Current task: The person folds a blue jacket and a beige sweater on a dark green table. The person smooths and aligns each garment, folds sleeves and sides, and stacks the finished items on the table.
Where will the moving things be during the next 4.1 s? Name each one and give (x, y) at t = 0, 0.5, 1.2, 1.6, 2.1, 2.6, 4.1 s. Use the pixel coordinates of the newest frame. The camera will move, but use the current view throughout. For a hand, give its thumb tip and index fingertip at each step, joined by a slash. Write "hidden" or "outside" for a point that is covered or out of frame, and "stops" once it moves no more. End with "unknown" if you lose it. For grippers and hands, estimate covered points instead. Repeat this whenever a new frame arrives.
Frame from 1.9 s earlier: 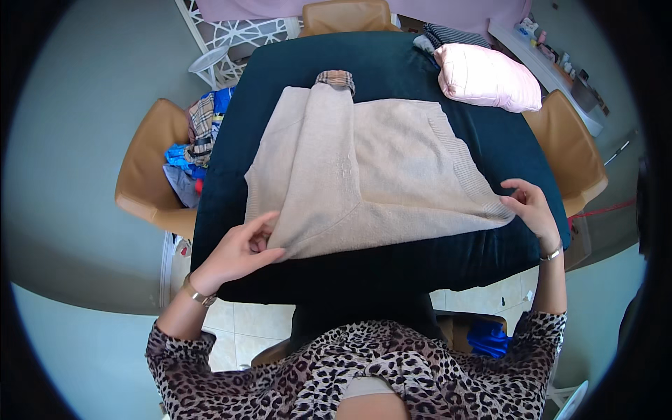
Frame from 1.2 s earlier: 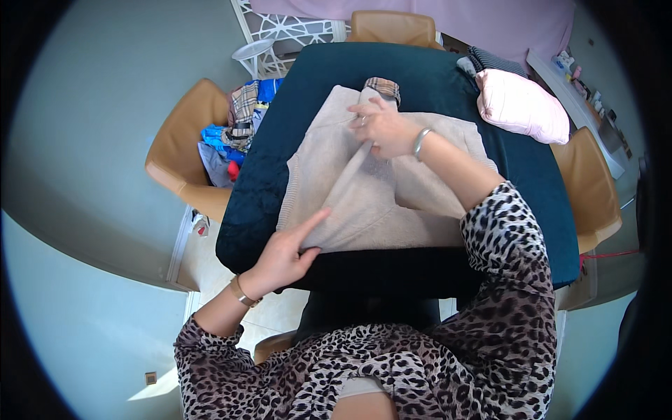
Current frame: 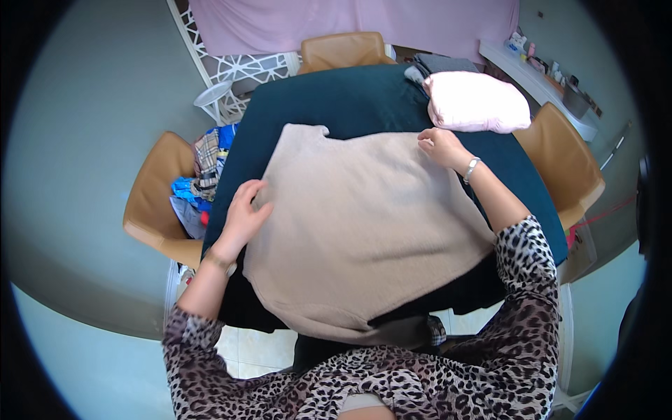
beige sweater with plaid cuffs: (362, 226) (340, 225) (347, 226) (352, 229) (356, 223) (353, 215) (364, 230)
left hand: (272, 208)/(266, 187) (282, 184)/(275, 173) (269, 182)/(263, 175) (267, 181)/(262, 176) (270, 177)/(261, 171) (267, 169)/(266, 162) (252, 191)/(254, 189)
right hand: (423, 146)/(424, 144) (325, 128)/(326, 132) (347, 117)/(344, 115) (392, 141)/(391, 125) (410, 142)/(412, 126) (427, 132)/(426, 127) (449, 155)/(450, 161)

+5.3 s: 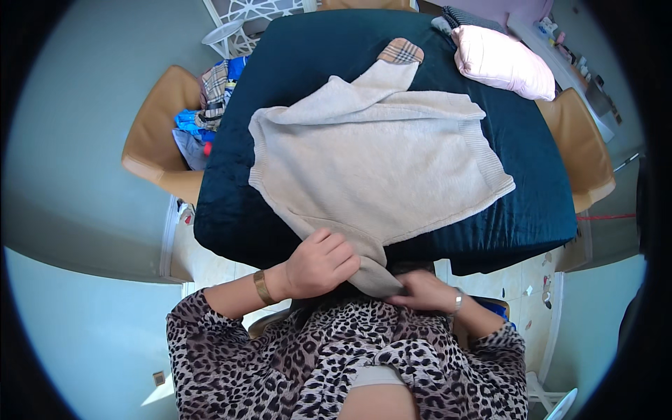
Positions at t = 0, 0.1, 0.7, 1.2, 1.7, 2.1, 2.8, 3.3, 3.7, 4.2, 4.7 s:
beige sweater with plaid cuffs: (373, 168) (377, 166) (380, 144) (383, 141) (375, 141) (374, 139) (376, 164) (362, 165) (357, 165) (353, 169) (357, 165)
left hand: (343, 267)/(354, 256) (338, 259)/(345, 246) (288, 165)/(282, 153) (280, 193)/(268, 155) (269, 189)/(240, 152) (268, 165)/(256, 133) (253, 203)/(253, 167) (290, 222)/(273, 176) (282, 241)/(288, 218) (303, 242)/(310, 216) (305, 244)/(304, 217)
right hand: (392, 304)/(398, 290) (430, 296)/(431, 280) (444, 126)/(443, 104) (487, 150)/(486, 145) (470, 139)/(474, 138) (472, 119)/(472, 122) (489, 172)/(491, 164) (453, 213)/(453, 175) (479, 198)/(457, 182) (347, 149)/(336, 139) (300, 99)/(307, 88)

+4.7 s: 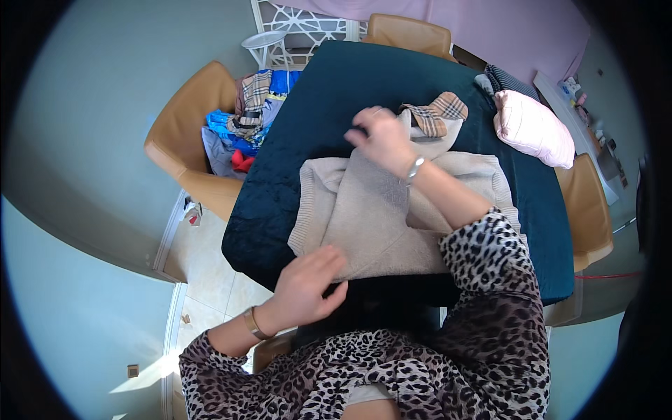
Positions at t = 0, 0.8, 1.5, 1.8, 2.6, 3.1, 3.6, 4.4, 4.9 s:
beige sweater with plaid cuffs: (399, 213) (406, 210) (408, 209) (411, 217) (420, 216) (419, 221) (415, 220) (422, 224) (420, 217)
left hand: (338, 279)/(344, 253) (348, 179)/(336, 168) (334, 196)/(345, 175) (327, 204)/(339, 191) (389, 225)/(426, 218) (384, 213)/(403, 204) (369, 217)/(378, 211) (377, 203)/(395, 195) (392, 184)/(401, 173)
right hand: (354, 136)/(362, 127) (403, 148)/(390, 143) (453, 125)/(447, 116) (482, 247)/(479, 234) (469, 184)/(453, 162) (511, 206)/(505, 202) (446, 215)/(444, 184) (440, 309)/(446, 303) (513, 194)/(500, 194)

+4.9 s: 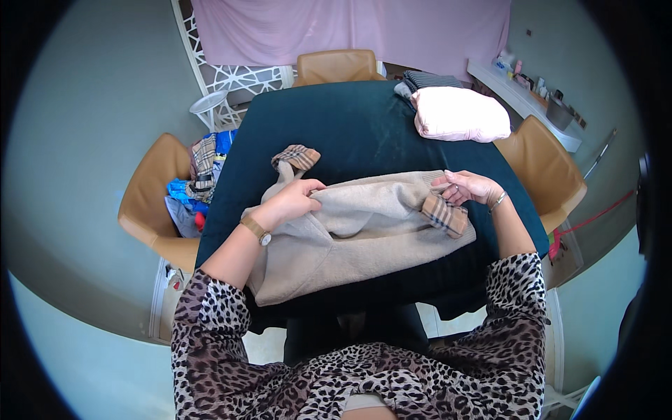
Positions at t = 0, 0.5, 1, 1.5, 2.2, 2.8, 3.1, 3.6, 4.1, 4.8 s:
beige sweater with plaid cuffs: (357, 231) (361, 225) (360, 231) (346, 237) (336, 243) (333, 242) (340, 240) (357, 234) (357, 230) (343, 231)
left hand: (321, 209)/(329, 197) (336, 200)/(339, 201) (332, 215)/(330, 207) (281, 216)/(299, 206) (267, 213)/(271, 199) (279, 224)/(283, 191) (285, 222)/(287, 194) (278, 215)/(281, 193) (278, 215)/(277, 200) (331, 245)/(330, 217)
right hand: (441, 181)/(434, 186) (462, 151)/(458, 137) (448, 178)/(446, 172) (369, 207)/(353, 196) (313, 213)/(312, 217) (315, 214)/(305, 189) (313, 210)/(313, 176) (342, 244)/(324, 231) (315, 182)/(318, 182) (293, 153)/(285, 145)

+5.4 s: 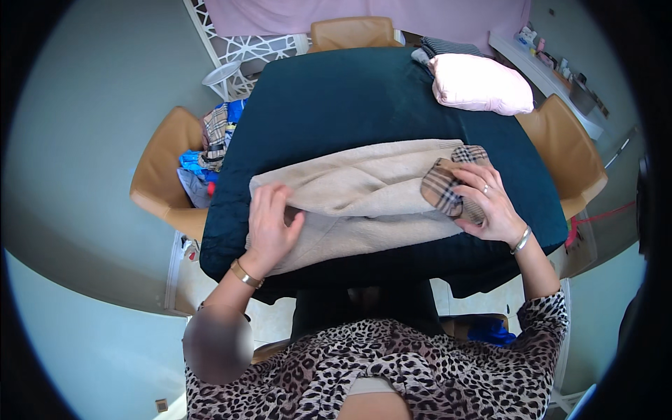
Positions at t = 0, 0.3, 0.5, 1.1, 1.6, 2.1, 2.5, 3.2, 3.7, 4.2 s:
beige sweater with plaid cuffs: (365, 202) (369, 199) (371, 201) (371, 201) (360, 202) (355, 204) (348, 203) (338, 212) (347, 200) (349, 201)
left hand: (296, 212)/(291, 193) (289, 210)/(297, 186) (286, 213)/(297, 194) (289, 219)/(298, 198) (289, 220)/(285, 209) (280, 233)/(285, 227) (280, 208)/(288, 192) (307, 188)/(316, 172) (295, 212)/(289, 180) (283, 233)/(275, 203)
right hand: (460, 218)/(454, 191) (445, 196)/(438, 155) (454, 191)/(446, 167) (477, 213)/(480, 158) (468, 209)/(454, 183) (493, 198)/(480, 191) (370, 209)/(361, 200) (314, 207)/(313, 200) (312, 182)/(316, 184) (312, 183)/(318, 186)

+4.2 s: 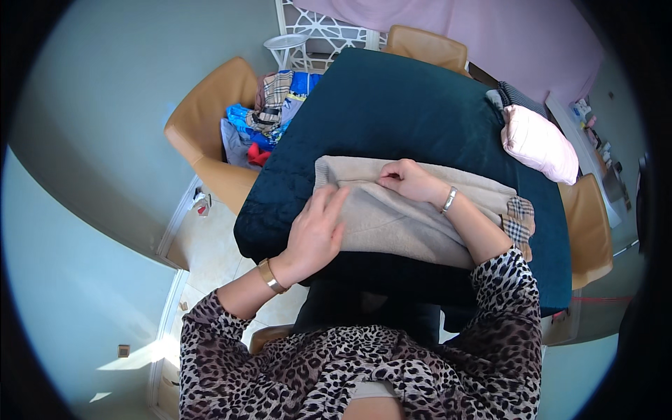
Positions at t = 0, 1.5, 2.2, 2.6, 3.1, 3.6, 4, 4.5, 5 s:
beige sweater with plaid cuffs: (415, 212) (442, 215) (442, 216) (429, 214) (414, 211) (414, 209) (419, 210) (424, 213) (457, 222)
left hand: (344, 223)/(348, 190) (400, 225)/(410, 192) (402, 224)/(423, 204) (428, 213)/(434, 188) (396, 213)/(400, 179) (322, 189)/(305, 166) (331, 182)/(328, 189) (331, 179)/(333, 160) (461, 208)/(460, 188)
right hand: (379, 182)/(383, 186) (526, 210)/(527, 202) (523, 243)/(520, 223) (471, 213)/(474, 187) (435, 225)/(437, 193) (373, 226)/(380, 186) (378, 223)/(391, 187) (401, 209)/(397, 198) (451, 160)/(436, 162)

